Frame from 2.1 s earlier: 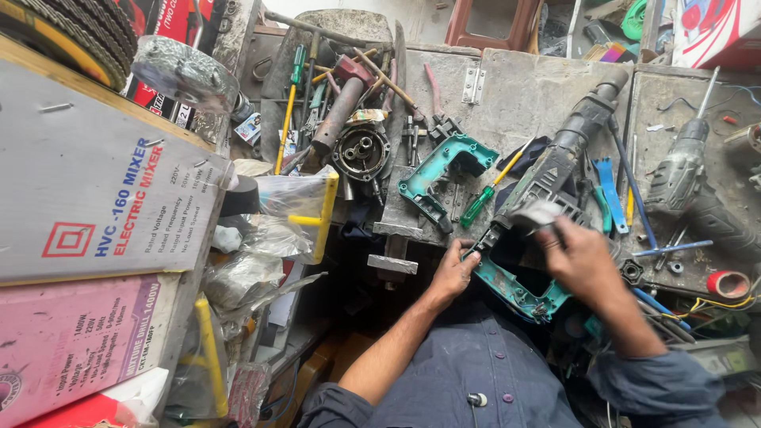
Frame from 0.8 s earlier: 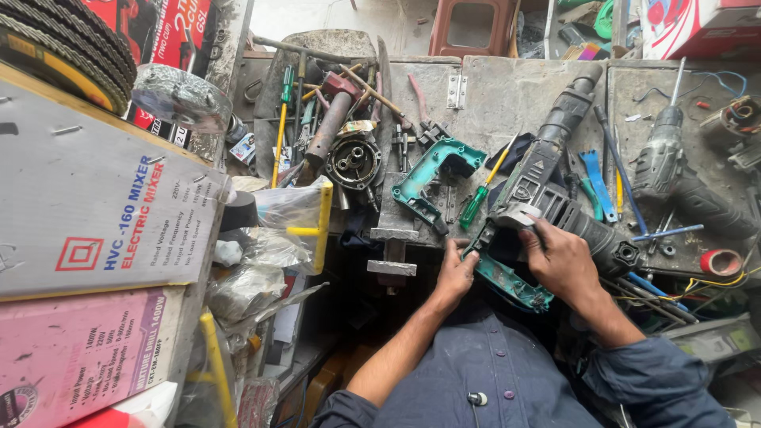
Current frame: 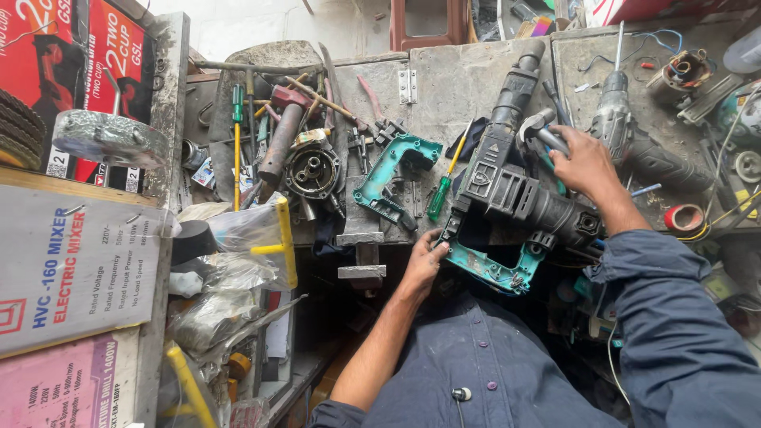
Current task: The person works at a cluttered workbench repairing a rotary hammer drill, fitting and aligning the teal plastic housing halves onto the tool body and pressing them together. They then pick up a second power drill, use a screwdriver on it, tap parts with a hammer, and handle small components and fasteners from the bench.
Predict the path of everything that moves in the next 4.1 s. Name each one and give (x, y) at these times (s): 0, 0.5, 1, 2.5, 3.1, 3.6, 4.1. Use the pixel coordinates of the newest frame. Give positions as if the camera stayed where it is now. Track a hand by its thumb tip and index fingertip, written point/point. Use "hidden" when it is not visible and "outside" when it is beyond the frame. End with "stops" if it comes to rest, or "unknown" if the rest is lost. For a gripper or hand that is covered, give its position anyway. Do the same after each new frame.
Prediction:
teal handle housing half: (485, 269) (489, 265) (486, 259) (490, 261) (490, 261) (490, 259) (483, 249)
black rotary hammer drill body: (495, 176) (497, 171) (498, 167) (497, 167) (499, 167) stops
left hand: (448, 244)/(446, 228) (451, 242)/(450, 226) (448, 230)/(453, 222) (463, 209)/(470, 220) (461, 208)/(469, 215) (453, 199)/(466, 211) (458, 196)/(470, 206)
right hand: (551, 155)/(553, 129) (617, 196)/(616, 193) (559, 234)/(531, 241) (543, 240)/(534, 241) (550, 241)/(538, 241) (553, 243)/(542, 240) (481, 213)/(485, 201)

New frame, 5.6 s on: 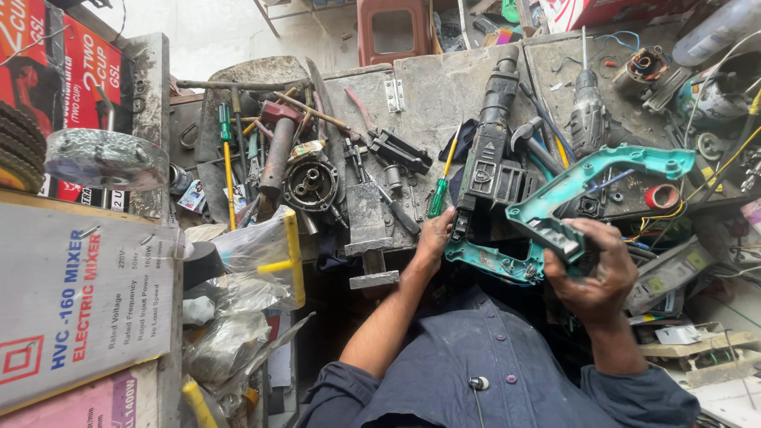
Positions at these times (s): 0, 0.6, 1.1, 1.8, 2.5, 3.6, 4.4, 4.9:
teal handle housing half: (577, 180) (620, 193) (563, 240) (495, 259) (491, 262) (490, 263) (487, 264) (483, 266)
left hand: (451, 208)/(465, 215) (449, 209)/(462, 218) (450, 208)/(464, 219) (452, 206)/(466, 217) (448, 209)/(461, 219) (443, 209)/(454, 225) stops
right hand: (545, 249)/(578, 225) (529, 273)/(573, 268) (542, 250)/(571, 225) (462, 220)/(489, 198) (490, 280)/(492, 244) (490, 281)/(487, 250) (530, 277)/(548, 255) (537, 275)/(544, 258)

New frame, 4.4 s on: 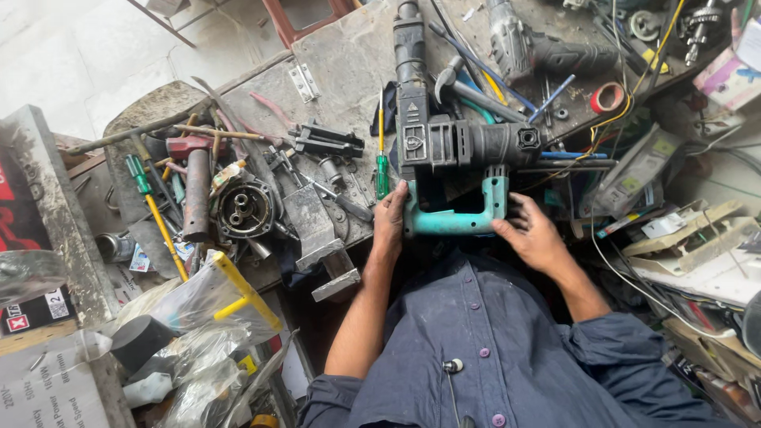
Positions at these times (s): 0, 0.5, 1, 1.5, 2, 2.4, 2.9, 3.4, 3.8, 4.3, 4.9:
left hand: (403, 185)/(415, 194) (399, 184)/(412, 198) (400, 188)/(414, 195) (412, 190)/(415, 193) (416, 195)/(410, 189) (418, 188)/(416, 186) (405, 188)/(414, 188) (404, 188)/(412, 194) (404, 190)/(412, 195) (410, 190)/(415, 196) (394, 185)/(413, 193)
right hand: (496, 223)/(511, 194) (502, 220)/(506, 199) (499, 218)/(505, 197) (497, 219)/(505, 196) (498, 220)/(505, 197) (495, 213)/(521, 181) (463, 240)/(458, 208) (500, 227)/(497, 212) (487, 234)/(484, 225) (490, 225)/(489, 210) (461, 245)/(460, 209)

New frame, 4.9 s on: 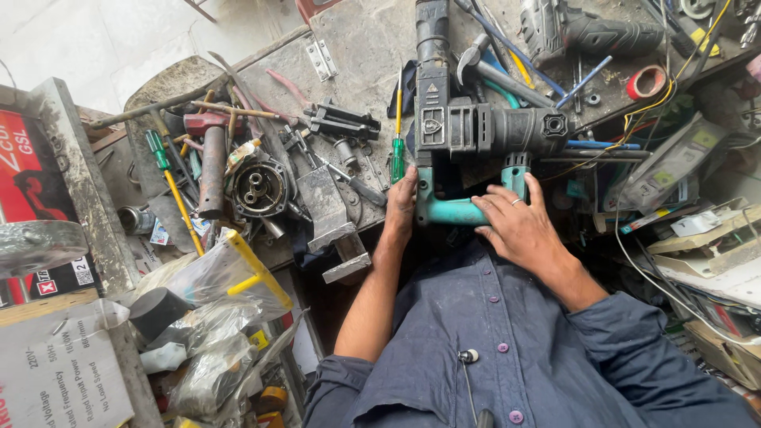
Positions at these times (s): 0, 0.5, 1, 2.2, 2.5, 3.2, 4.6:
teal handle housing half: (466, 213) (479, 185) (536, 146) (534, 159) stops
right hand: (478, 233)/(478, 196) (504, 206)/(505, 182) (561, 178)/(536, 167) (566, 190)/(540, 166) (563, 194)/(538, 166) (561, 194)/(540, 165) (554, 199)/(535, 167)

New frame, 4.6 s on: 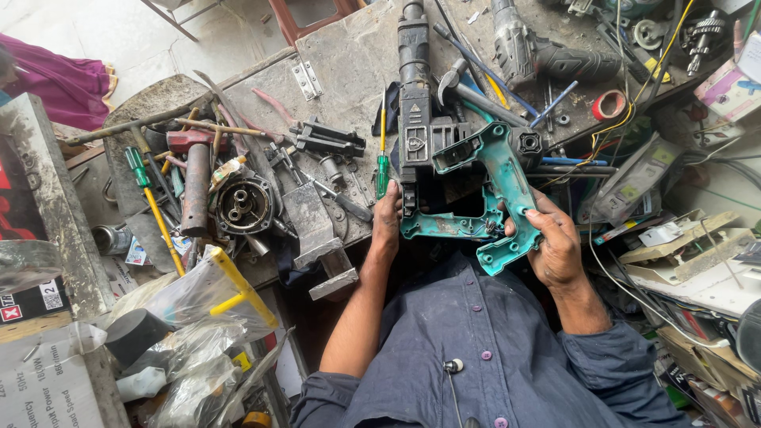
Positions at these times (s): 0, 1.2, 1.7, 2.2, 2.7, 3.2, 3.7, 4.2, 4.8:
teal handle housing half: (507, 176) (454, 225) (452, 225) (448, 224) (456, 226) stops
left hand: (391, 182)/(415, 191) (391, 184)/(415, 192) (390, 184)/(415, 190) (396, 184)/(419, 190) (416, 190)/(419, 192) (415, 188)/(419, 194) (414, 187)/(420, 193) (417, 184)/(420, 192) (418, 178)/(422, 194)
right hand: (531, 214)/(512, 184) (472, 242)/(471, 222) (473, 239)/(469, 222) (468, 240)/(463, 220) (502, 207)/(509, 195) (491, 216)/(492, 202) (491, 216)/(491, 204) (495, 191)/(487, 194) (481, 187)/(479, 192)

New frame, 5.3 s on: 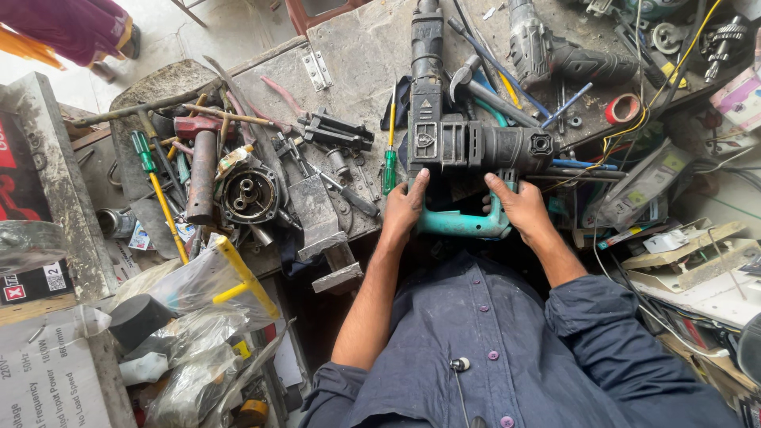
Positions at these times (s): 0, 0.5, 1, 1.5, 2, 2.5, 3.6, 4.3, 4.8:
grey cordless drill: (531, 50) (531, 50) (531, 50) (532, 41) (636, 6) (687, 227) (576, 215) (569, 205) (586, 205)
left hand: (425, 172)/(425, 195) (427, 172)/(417, 190) (428, 175)/(420, 194) (429, 169)/(410, 183) (432, 171)/(408, 182) (435, 174)/(423, 191) (437, 170)/(414, 180) (437, 170)/(414, 181) (412, 160)/(427, 194)
right hand: (490, 179)/(489, 189) (486, 190)/(496, 210) (599, 107)/(594, 121) (555, 70)/(543, 9) (615, 71)/(619, 28) (650, 229)/(630, 185) (615, 239)/(571, 203) (607, 231)/(571, 200) (623, 241)/(582, 200)

